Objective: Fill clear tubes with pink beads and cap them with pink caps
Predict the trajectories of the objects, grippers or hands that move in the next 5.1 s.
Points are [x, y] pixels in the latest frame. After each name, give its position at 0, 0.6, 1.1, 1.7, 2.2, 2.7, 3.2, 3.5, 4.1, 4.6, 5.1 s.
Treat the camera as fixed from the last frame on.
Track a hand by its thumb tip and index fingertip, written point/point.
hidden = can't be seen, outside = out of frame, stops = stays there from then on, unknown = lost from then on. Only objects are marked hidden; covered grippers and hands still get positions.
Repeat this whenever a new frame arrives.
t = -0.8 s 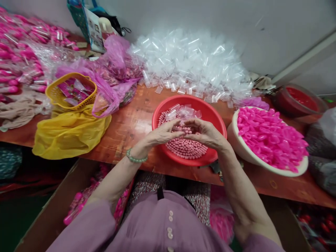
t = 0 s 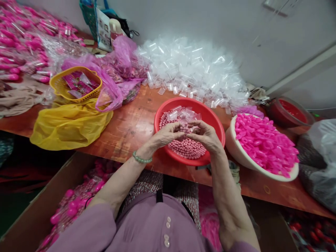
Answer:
clear tube with pink beads: [187, 127] [184, 128] [183, 128] [183, 129] [184, 127] [186, 125] [181, 124] [174, 120] [176, 125] stops
left hand: [189, 135]/[188, 131] [188, 135]/[183, 132] [188, 134]/[185, 130] [189, 137]/[186, 134] [184, 126]/[184, 125] [187, 134]/[189, 122] [182, 129]/[184, 121] [179, 124]/[177, 121] [181, 126]/[178, 123] stops
right hand: [186, 135]/[188, 126] [181, 134]/[186, 128] [179, 134]/[184, 127] [179, 135]/[186, 129] [194, 123]/[196, 129] [197, 122]/[191, 131] [205, 118]/[197, 128] [197, 120]/[199, 124] [252, 141]/[278, 134] [252, 143]/[269, 133] [253, 142]/[264, 132]

